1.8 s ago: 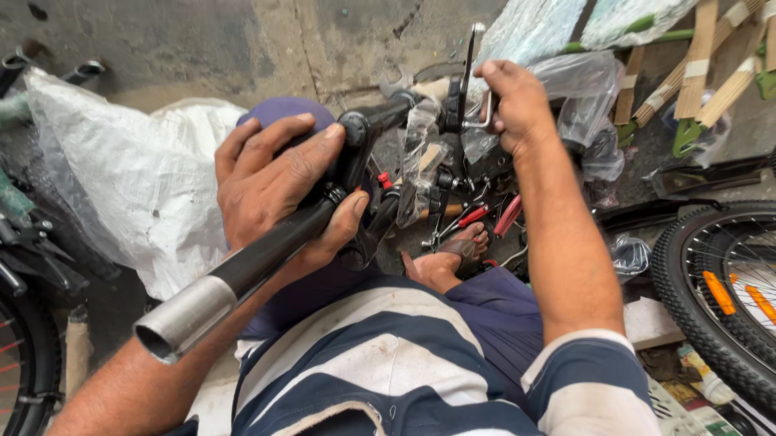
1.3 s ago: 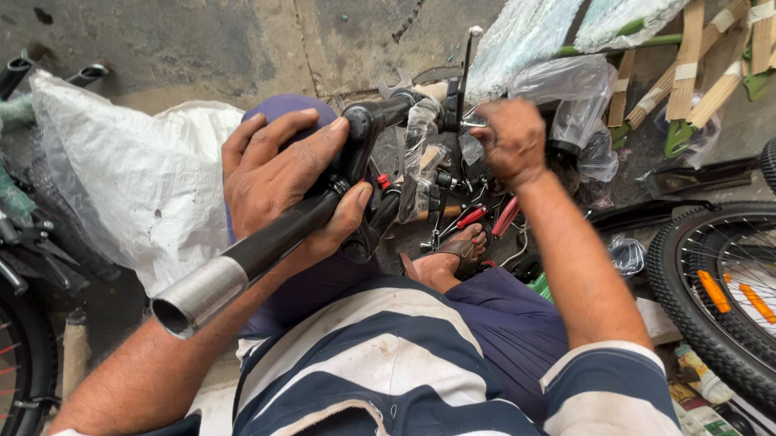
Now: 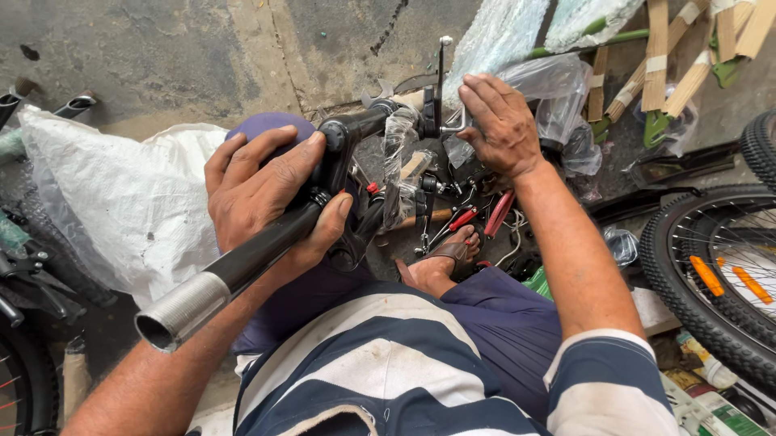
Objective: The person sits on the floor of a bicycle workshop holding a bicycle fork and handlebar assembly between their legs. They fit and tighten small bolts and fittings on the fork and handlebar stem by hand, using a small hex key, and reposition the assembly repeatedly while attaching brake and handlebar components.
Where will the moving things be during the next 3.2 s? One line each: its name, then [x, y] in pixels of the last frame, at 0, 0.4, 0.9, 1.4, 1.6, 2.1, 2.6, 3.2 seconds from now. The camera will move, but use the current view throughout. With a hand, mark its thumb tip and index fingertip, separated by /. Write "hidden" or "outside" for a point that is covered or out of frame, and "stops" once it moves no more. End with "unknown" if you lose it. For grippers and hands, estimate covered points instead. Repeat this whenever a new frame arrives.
black bicycle suspension fork: [342, 184] [341, 188] [340, 184] [343, 186] [343, 184] [336, 178] [353, 210] [439, 221]
small silver hex key: [460, 122] [455, 131] [451, 131] [461, 113] [456, 110] [442, 91] hidden hidden
left hand: [345, 202]/[318, 143] [345, 201]/[318, 143] [345, 202]/[319, 146] [346, 201]/[320, 142] [345, 197]/[316, 134] [341, 180]/[307, 114] [275, 200]/[270, 141] [430, 176]/[423, 149]
right hand: [455, 135]/[465, 92] [457, 142]/[460, 129] [438, 173]/[456, 143] [453, 66]/[454, 101] [454, 69]/[455, 98] [442, 73]/[447, 79] [471, 182]/[482, 173] [440, 193]/[447, 180]

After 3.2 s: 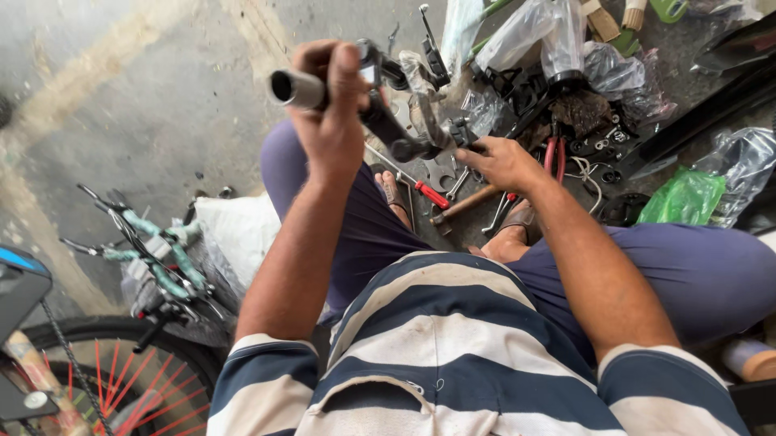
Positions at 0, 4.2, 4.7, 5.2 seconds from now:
black bicycle suspension fork: [386, 109] hidden hidden [316, 138]
right hand: [462, 149]/[472, 143] [600, 124]/[606, 121] [605, 123]/[603, 122] [616, 141]/[609, 139]

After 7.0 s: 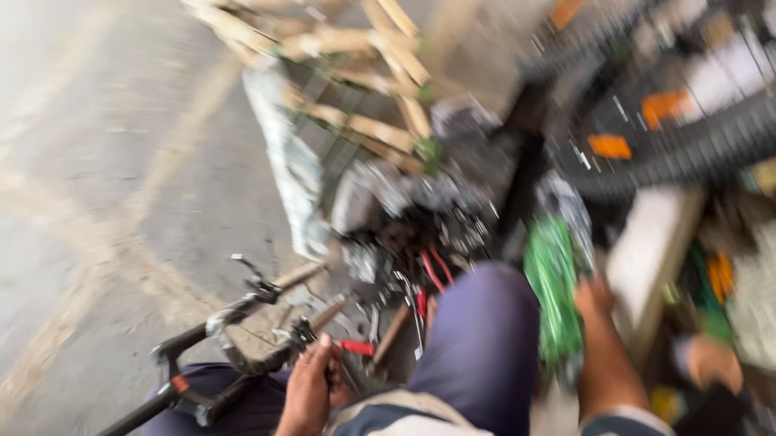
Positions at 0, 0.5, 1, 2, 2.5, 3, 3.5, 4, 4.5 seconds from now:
black mudguard in clear plastic bag: [580, 242] [581, 236] [395, 212] [411, 217] [376, 235] [334, 278] [294, 303] [294, 303] [318, 285]
small bolt with nut and washer: hidden hidden hidden hidden hidden hidden [262, 373] [291, 393] hidden
left hand: [325, 340]/[334, 358] [365, 312]/[371, 324] [361, 217]/[385, 210] [237, 292]/[271, 281] outside [221, 415]/[218, 399] [241, 368]/[252, 347] [264, 381]/[294, 351] [332, 329]/[300, 315]
right hand: [580, 259]/[593, 241] [592, 278]/[606, 264] [473, 234]/[476, 214] [437, 186]/[431, 168] [376, 230]/[395, 206] [310, 292]/[337, 285] [311, 362]/[316, 347] [296, 402]/[286, 387] [301, 298]/[295, 298]

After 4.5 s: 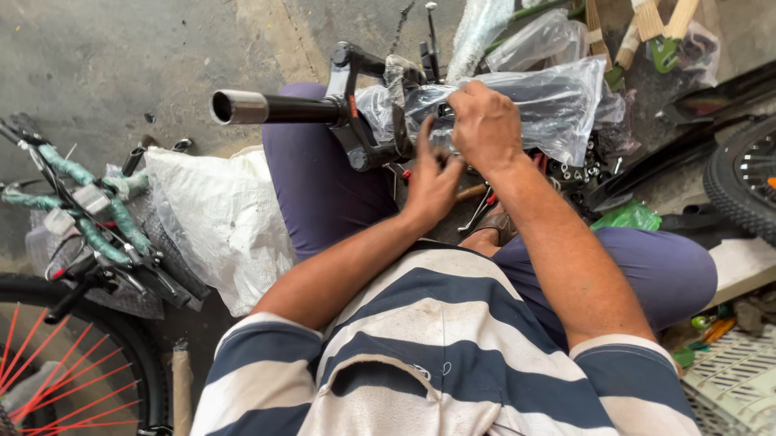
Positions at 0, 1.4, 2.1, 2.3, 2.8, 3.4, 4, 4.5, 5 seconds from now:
black bicycle suspension fork: [366, 109] [362, 103] [358, 104] [354, 103] [356, 98] [358, 97] [349, 104] stops
black mudguard in clear plastic bag: [497, 109] [501, 105] [500, 105] [494, 103] [449, 106] stops
left hand: [458, 158]/[429, 121] [362, 162]/[330, 119] [346, 121]/[325, 88] [341, 108]/[326, 88] [339, 99]/[322, 77] [335, 98]/[320, 77] [312, 109]/[291, 89] [318, 110]/[296, 92] [322, 106]/[300, 89]
right hand: [462, 107]/[453, 102] [426, 105]/[418, 95] [423, 104]/[411, 95] [420, 102]/[409, 94] [425, 101]/[418, 91] [413, 108]/[414, 95] [414, 95]/[401, 95] [401, 103]/[395, 103] [415, 108]/[415, 114]

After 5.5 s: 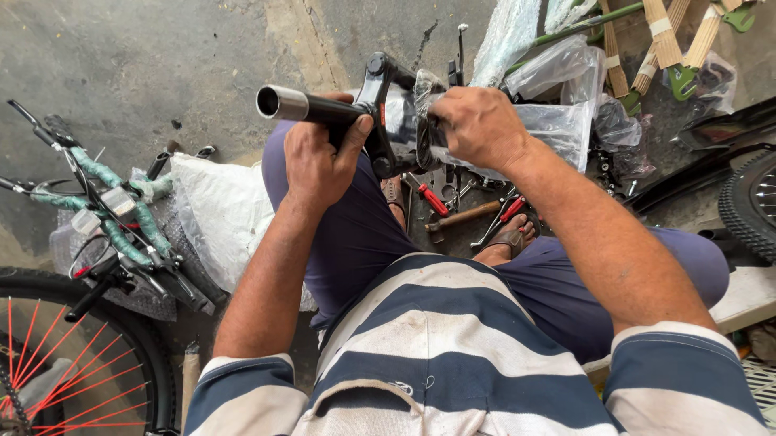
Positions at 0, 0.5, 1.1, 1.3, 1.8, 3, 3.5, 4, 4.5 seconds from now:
black bicycle suspension fork: [388, 115] [420, 108] [538, 97] [509, 103] [507, 98] [503, 104] [501, 103] [521, 97] [513, 102]
black mudguard in clear plastic bag: [485, 127] [513, 115] [571, 112] [556, 112] [589, 110] [572, 111] stops
left hand: [368, 119]/[347, 101] [418, 112]/[397, 91] [521, 97]/[505, 49] [509, 116]/[510, 96] [521, 106]/[510, 92] [487, 99]/[489, 99] [484, 88]/[490, 89] [493, 102]/[500, 90] [501, 111]/[511, 94]
right hand: [449, 119]/[438, 114] [468, 108]/[464, 100] [543, 126]/[563, 90] [522, 127]/[548, 96] [529, 127]/[555, 95] [527, 124]/[556, 95] [524, 125]/[554, 94] [534, 120]/[558, 94] [525, 123]/[556, 94]

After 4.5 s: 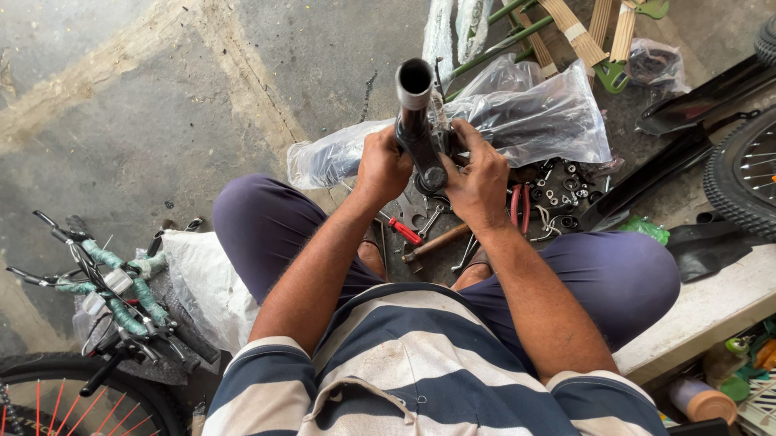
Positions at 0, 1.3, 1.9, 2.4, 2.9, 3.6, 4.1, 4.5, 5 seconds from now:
black mudguard in clear plastic bag: [473, 128] [476, 132] [475, 131] [469, 132] [470, 127] [468, 125] [466, 127] [467, 129] [485, 108]
left hand: [416, 145]/[421, 129] [432, 146]/[429, 128] [431, 150]/[427, 129] [427, 149]/[422, 130] [412, 139]/[416, 124] [421, 139]/[415, 107] [424, 132]/[422, 113] [423, 132]/[419, 110] [422, 130]/[418, 117]
right hand: [436, 153]/[458, 121] [437, 156]/[456, 123] [436, 157]/[453, 125] [433, 159]/[452, 125] [434, 160]/[448, 126] [429, 143]/[445, 113] [429, 142]/[447, 112] [430, 144]/[447, 112] [444, 136]/[441, 111]

